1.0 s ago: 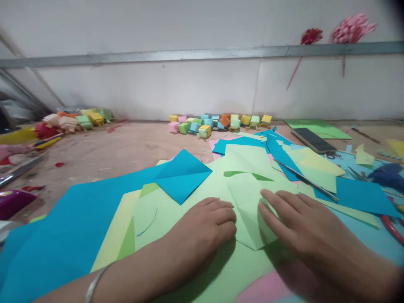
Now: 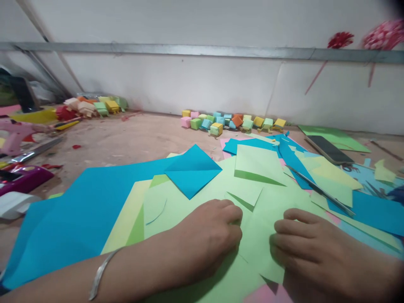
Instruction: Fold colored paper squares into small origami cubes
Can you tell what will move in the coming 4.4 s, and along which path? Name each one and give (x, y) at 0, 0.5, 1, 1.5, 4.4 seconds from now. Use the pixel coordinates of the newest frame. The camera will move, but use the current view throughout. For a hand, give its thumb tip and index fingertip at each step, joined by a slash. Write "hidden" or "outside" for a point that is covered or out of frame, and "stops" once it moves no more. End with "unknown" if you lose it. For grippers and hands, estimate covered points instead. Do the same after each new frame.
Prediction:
light green origami paper: (259, 231) (254, 224) (253, 222) (252, 223) (260, 229)
left hand: (229, 239)/(225, 252) (233, 254)/(225, 263) (241, 269)/(227, 268) (253, 276)/(241, 258) (244, 251)/(246, 259)
right hand: (286, 260)/(286, 269) (266, 226)/(283, 243) (263, 219)/(278, 237) (261, 221)/(277, 237) (284, 236)/(280, 245)

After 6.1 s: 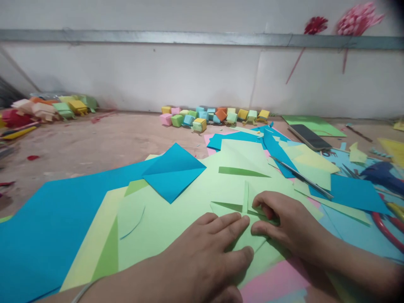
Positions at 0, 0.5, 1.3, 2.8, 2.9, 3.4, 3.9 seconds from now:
light green origami paper: (245, 224) (247, 225) (248, 226) (244, 215) (244, 213) (244, 210) (242, 210)
left hand: outside/(251, 257) outside/(250, 259) outside/(260, 255) (249, 263)/(246, 254) (246, 257)/(246, 250) (238, 242)/(232, 244) (222, 218)/(226, 227)
right hand: (257, 223)/(259, 215) (268, 228)/(271, 210) (276, 227)/(283, 215) (273, 222)/(248, 207) (272, 224)/(252, 212) (271, 228)/(253, 214) (258, 218)/(256, 226)

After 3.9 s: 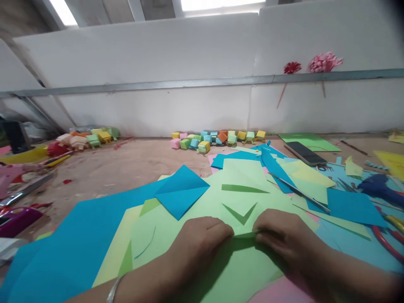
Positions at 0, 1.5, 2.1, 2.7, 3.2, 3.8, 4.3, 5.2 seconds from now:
light green origami paper: (242, 223) (238, 223) (236, 222) (235, 224) (239, 221) (241, 234) (243, 230) (244, 203)
left hand: (225, 231)/(229, 240) (220, 222)/(224, 215) (219, 226)/(209, 237) (212, 236)/(206, 242) (227, 217)/(223, 207) (227, 232)/(224, 224) (218, 227)/(226, 231) (215, 227)/(225, 193)
right hand: (258, 230)/(256, 239) (252, 220)/(255, 216) (251, 219)/(253, 215) (250, 220)/(253, 216) (251, 220)/(251, 206) (250, 226)/(244, 204) (262, 215)/(260, 227) (271, 208)/(258, 205)

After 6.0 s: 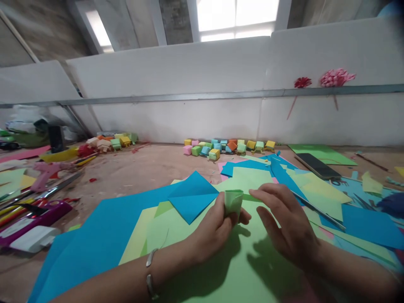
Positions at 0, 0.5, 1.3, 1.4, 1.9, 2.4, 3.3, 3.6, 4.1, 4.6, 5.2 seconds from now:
light green origami paper: (234, 202) (241, 214) (249, 213) (250, 213) (251, 212) (254, 218) (249, 213) (248, 217) (251, 222) (246, 246) (251, 256)
left hand: (243, 210)/(241, 212) (238, 228)/(244, 220) (248, 220)/(245, 235) (251, 226)/(248, 230) (253, 223)/(244, 238) (252, 228)/(251, 243) (243, 220)/(248, 220) (243, 222)/(248, 227) (249, 228)/(250, 231) (252, 221)/(239, 242) (256, 224)/(241, 226)
right hand: (262, 207)/(248, 195) (254, 211)/(247, 215) (258, 207)/(267, 219) (259, 208)/(269, 219) (256, 217)/(259, 222) (258, 230)/(258, 235) (253, 216)/(255, 216) (253, 217)/(252, 223) (253, 225)/(259, 233) (253, 211)/(252, 209) (245, 223)/(243, 214)

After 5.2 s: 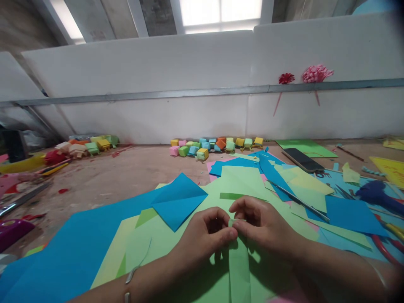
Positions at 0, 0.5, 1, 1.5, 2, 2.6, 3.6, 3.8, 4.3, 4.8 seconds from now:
light green origami paper: (239, 261) (232, 257) (232, 257) (232, 258) (231, 258) (230, 259) (231, 268) (229, 271) (221, 211) (218, 207)
left hand: (242, 227)/(229, 229) (235, 221)/(221, 224) (236, 220)/(221, 224) (230, 219)/(219, 229) (231, 220)/(223, 228) (232, 221)/(222, 227) (243, 237)/(229, 236) (243, 244)/(229, 232) unknown
right hand: (232, 226)/(231, 216) (228, 226)/(243, 233) (229, 218)/(242, 231) (228, 221)/(241, 232) (231, 221)/(239, 230) (232, 220)/(240, 230) (239, 232)/(241, 234) (235, 230)/(240, 235) (240, 204)/(245, 207) (238, 245)/(228, 245)

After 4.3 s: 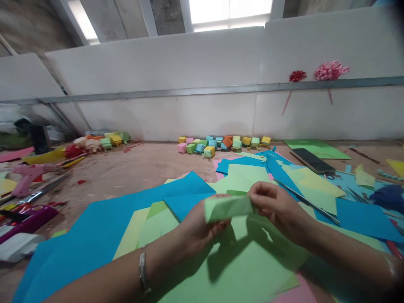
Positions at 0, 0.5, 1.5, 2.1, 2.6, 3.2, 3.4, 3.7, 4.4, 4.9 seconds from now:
light green origami paper: (229, 207) (226, 203) (239, 213) (243, 222) (249, 219) (247, 213) (249, 216) (245, 219) (241, 212) (242, 211)
right hand: (248, 201)/(252, 204) (245, 241)/(236, 240) (261, 214)/(252, 223) (264, 221)/(258, 232) (264, 209)/(262, 226) (255, 208)/(251, 203) (253, 213)/(254, 222) (252, 216)/(249, 219) (260, 216)/(244, 209) (250, 214)/(248, 214)

